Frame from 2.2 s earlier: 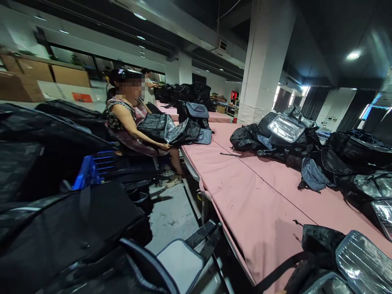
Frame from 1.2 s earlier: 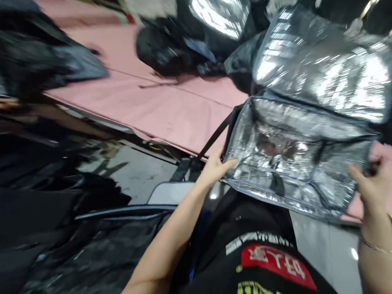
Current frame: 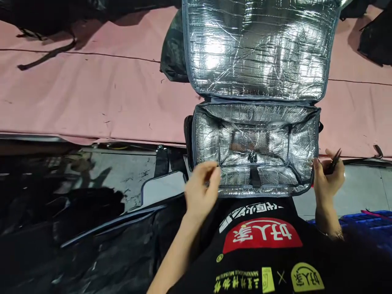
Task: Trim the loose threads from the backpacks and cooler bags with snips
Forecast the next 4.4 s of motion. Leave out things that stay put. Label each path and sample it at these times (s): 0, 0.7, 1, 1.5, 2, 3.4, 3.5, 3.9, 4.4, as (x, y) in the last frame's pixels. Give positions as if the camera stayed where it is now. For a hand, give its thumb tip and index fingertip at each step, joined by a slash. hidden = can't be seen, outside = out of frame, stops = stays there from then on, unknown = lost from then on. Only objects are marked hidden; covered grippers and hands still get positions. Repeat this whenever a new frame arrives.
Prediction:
foil-lined black cooler bag: (256, 114) (251, 115) (248, 116) (241, 117) (242, 119) (256, 117) stops
black thread snips with red ribbon: (334, 162) (266, 170) (265, 167) (269, 165) (261, 172) (271, 166) (270, 163) (267, 162) (280, 156)
left hand: (219, 172)/(216, 165) (254, 173)/(248, 162) (253, 173)/(249, 162) (250, 170)/(249, 163) (254, 175)/(254, 163) (254, 164)/(252, 171) (254, 165)/(252, 173) (257, 169)/(257, 167) (254, 164)/(253, 168)
right hand: (316, 159)/(326, 152) (265, 172)/(261, 167) (265, 169)/(261, 166) (266, 163)/(267, 156) (254, 174)/(255, 167) (265, 165)/(264, 164) (262, 163)/(261, 159) (259, 162)/(263, 166) (270, 156)/(270, 160)

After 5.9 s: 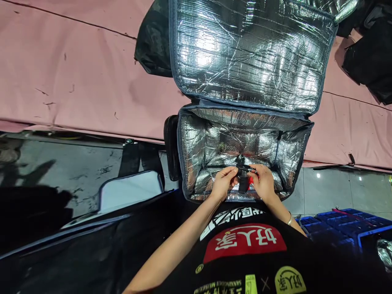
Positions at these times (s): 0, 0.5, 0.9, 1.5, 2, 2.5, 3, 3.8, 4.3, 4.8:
foil-lined black cooler bag: (246, 119) (246, 118) (247, 119) (245, 118) (245, 118) (246, 118) (244, 119) (244, 118) (245, 119) (243, 127)
black thread snips with red ribbon: (251, 170) (260, 167) (256, 173) (255, 170) (254, 173) (256, 176) (261, 173) (259, 181) (253, 180) (250, 175)
left hand: (239, 170)/(238, 173) (237, 168)/(236, 170) (238, 175)/(237, 172) (246, 182)/(244, 173) (242, 175)/(241, 179) (241, 174)/(240, 178) (242, 176)/(245, 177) (243, 180)/(245, 182) (243, 182)/(245, 183) (239, 179)/(240, 181)
right hand: (251, 172)/(249, 168) (258, 169)/(256, 166) (249, 175)/(251, 181) (248, 174)/(249, 177) (247, 175)/(247, 177) (247, 180)/(251, 180) (252, 180)/(253, 177) (258, 184)/(259, 179) (257, 184)/(257, 183) (244, 177)/(244, 179)

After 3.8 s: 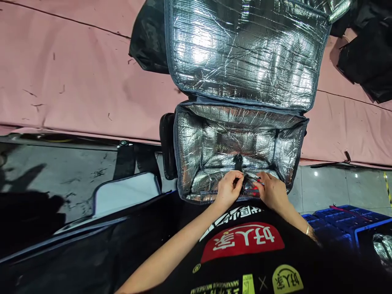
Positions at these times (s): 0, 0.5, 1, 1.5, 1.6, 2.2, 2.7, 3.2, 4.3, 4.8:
foil-lined black cooler bag: (241, 117) (242, 117) (240, 125) (237, 130) (236, 129) (240, 143) (240, 148) (240, 149) (236, 147) (236, 146)
black thread snips with red ribbon: (257, 179) (252, 179) (249, 174) (263, 150) (275, 128) (278, 134) (273, 151) (272, 152) (271, 149) (272, 154)
left hand: (242, 179)/(243, 181) (242, 180)/(244, 182) (237, 178)/(238, 179) (235, 177)/(237, 174) (236, 178)/(237, 177) (241, 130)/(244, 137) (247, 133)/(250, 146) (246, 133)/(250, 147) (245, 134)/(249, 149) (244, 135)/(247, 150)
right hand: (257, 182)/(257, 177) (255, 182)/(256, 181) (242, 175)/(243, 178) (254, 150)/(255, 158) (265, 129)/(258, 136) (268, 130)/(257, 138) (271, 154)/(270, 151) (267, 152)/(267, 152) (269, 153)/(270, 151) (276, 152)/(267, 160)

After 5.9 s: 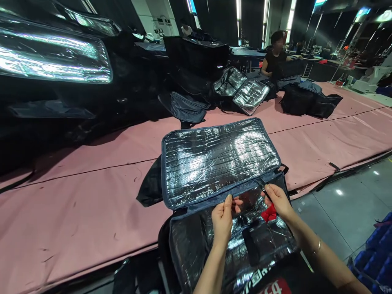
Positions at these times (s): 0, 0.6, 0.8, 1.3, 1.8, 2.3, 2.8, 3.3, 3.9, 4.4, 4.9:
black thread snips with red ribbon: (265, 192) (255, 194) (256, 194) (256, 194) (252, 198) (248, 198) (256, 185) (251, 173) (247, 172) (244, 173) (238, 175)
left hand: (231, 197)/(239, 208) (232, 197)/(240, 209) (232, 197)/(240, 206) (232, 197)/(239, 206) (231, 197)/(239, 208) (232, 196)/(240, 206) (232, 195)/(238, 198) (234, 186)/(234, 184) (230, 180)/(230, 188) (231, 181)/(232, 187) (231, 184)/(231, 189)
right hand: (266, 186)/(263, 195) (256, 193)/(257, 204) (258, 191)/(258, 202) (253, 198)/(257, 204) (251, 203)/(256, 209) (248, 203)/(254, 209) (256, 190)/(252, 183) (250, 175)/(252, 178) (251, 174)/(246, 172) (249, 173)/(247, 176) (242, 182)/(240, 180)

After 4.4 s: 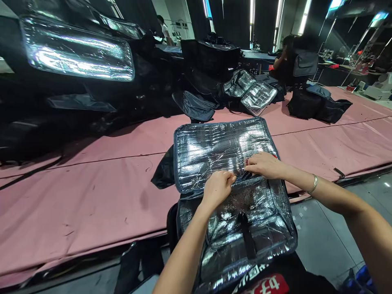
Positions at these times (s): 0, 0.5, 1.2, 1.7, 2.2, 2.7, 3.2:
black thread snips with red ribbon: (246, 170) (240, 171) (252, 169) (254, 164) (252, 174) (250, 185) (253, 198)
left hand: (233, 177)/(234, 183) (233, 179)/(233, 185) (240, 185)/(239, 184) (244, 187)/(243, 188) (242, 186)/(242, 188) (216, 205)/(226, 197) (188, 192)/(175, 190)
right hand: (251, 170)/(249, 173) (243, 178)/(242, 176) (250, 176)/(251, 176) (256, 168)/(255, 164) (255, 173)/(253, 175) (255, 179)/(243, 175) (254, 188)/(245, 191)

